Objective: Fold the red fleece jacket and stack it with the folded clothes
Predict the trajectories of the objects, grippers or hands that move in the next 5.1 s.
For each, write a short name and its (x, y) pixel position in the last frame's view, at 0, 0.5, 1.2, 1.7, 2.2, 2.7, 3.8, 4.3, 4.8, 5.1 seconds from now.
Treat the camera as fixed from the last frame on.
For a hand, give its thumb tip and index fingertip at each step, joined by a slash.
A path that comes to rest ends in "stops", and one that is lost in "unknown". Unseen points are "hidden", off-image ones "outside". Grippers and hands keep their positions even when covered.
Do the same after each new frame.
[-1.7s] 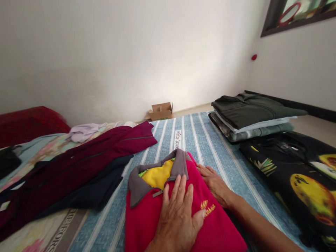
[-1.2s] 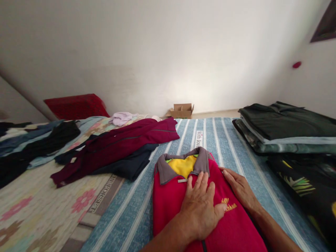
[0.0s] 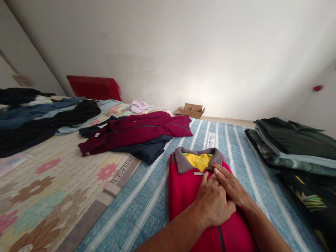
left hand: (235, 201)/(233, 180) (208, 183)/(215, 186) (204, 192)/(201, 177) (203, 193)/(201, 180) (203, 194)/(203, 173) (203, 194)/(199, 170) (202, 194)/(200, 169) (203, 193)/(201, 167) (204, 193)/(204, 166) (204, 193)/(204, 167)
right hand: (215, 171)/(210, 165) (209, 177)/(208, 165) (206, 178)/(209, 165) (205, 179)/(209, 165) (206, 179)/(209, 165) (205, 179)/(205, 166) (206, 180)/(202, 172) stops

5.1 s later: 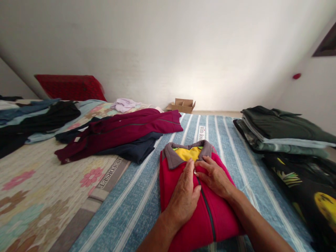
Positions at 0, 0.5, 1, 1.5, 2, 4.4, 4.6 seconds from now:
red fleece jacket with grey collar: (200, 194) (200, 194) (200, 194) (200, 194) (200, 194) (221, 170) (266, 172)
left hand: (195, 187)/(193, 161) (194, 186)/(190, 163) (194, 186)/(190, 163) (194, 188)/(191, 167) (191, 185)/(191, 171) unknown
right hand: (197, 173)/(193, 167) (197, 173)/(193, 166) (197, 172)/(192, 165) (196, 175)/(191, 169) (195, 173)/(191, 166) (255, 165)/(246, 155) (315, 162)/(299, 150)

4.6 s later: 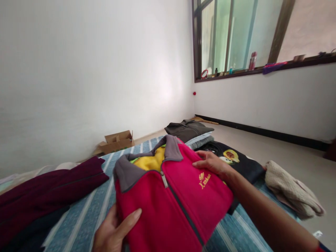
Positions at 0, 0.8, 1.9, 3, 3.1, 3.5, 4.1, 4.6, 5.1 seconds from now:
red fleece jacket with grey collar: (171, 196) (232, 173) (232, 174) (237, 178) (239, 178) (225, 161) stops
left hand: (139, 209)/(132, 194) (211, 165)/(204, 159) (211, 166)/(207, 164) (198, 156)/(191, 156) (198, 158)/(192, 157) (194, 163)/(190, 162) (153, 207)/(153, 208) (129, 237)/(130, 236) (126, 251)/(130, 243)
right hand: (192, 166)/(189, 158) (238, 149)/(233, 146) (236, 150)/(237, 150) (209, 160)/(208, 150) (209, 160)/(208, 151) (210, 160)/(209, 151) (210, 160)/(209, 148) (173, 193)/(171, 182) (153, 218)/(156, 205)

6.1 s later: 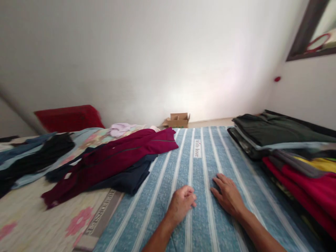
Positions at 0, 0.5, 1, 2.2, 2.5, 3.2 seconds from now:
left hand: (195, 196)/(195, 194) (201, 188)/(197, 184) (203, 189)/(198, 184) (195, 200)/(196, 195) (195, 205)/(198, 199) (196, 208)/(199, 199)
right hand: (213, 188)/(213, 180) (213, 180)/(215, 177) (214, 178)/(217, 175) (213, 187)/(213, 181) (214, 192)/(215, 184) (215, 194)/(216, 185)

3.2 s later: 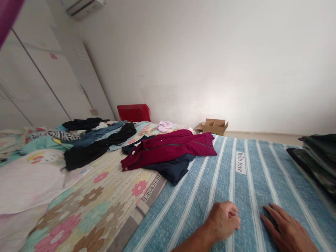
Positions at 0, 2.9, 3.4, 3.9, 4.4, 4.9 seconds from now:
maroon zip jacket: (169, 146) (169, 146) (178, 143) (218, 177) (227, 173) (227, 173)
left hand: (237, 222)/(241, 215) (138, 158)/(140, 159) (177, 150)/(175, 154) outside (201, 176)/(208, 168) (211, 170)/(220, 163)

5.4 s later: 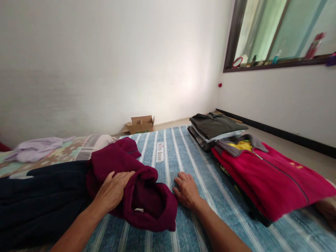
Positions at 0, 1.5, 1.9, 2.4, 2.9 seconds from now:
maroon zip jacket: (131, 182) (121, 216) (126, 217) (126, 215) (132, 215)
left hand: (128, 181)/(137, 175) (152, 231)/(151, 245) (149, 251)/(149, 247) outside/(141, 229) (130, 230)/(132, 226)
right hand: (175, 189)/(175, 185) (178, 194)/(178, 186) stops

